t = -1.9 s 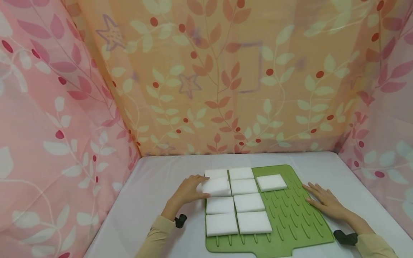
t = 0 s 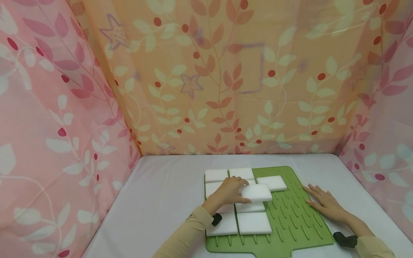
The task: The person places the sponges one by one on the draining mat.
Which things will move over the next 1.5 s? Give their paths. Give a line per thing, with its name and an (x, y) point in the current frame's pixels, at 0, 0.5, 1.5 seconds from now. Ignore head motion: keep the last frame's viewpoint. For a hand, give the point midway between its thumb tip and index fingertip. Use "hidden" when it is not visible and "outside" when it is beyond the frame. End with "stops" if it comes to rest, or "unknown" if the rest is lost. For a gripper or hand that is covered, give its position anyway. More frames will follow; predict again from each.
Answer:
white rectangular sponge: (257, 193) (267, 194) (281, 199)
left hand: (250, 195) (261, 195) (275, 200)

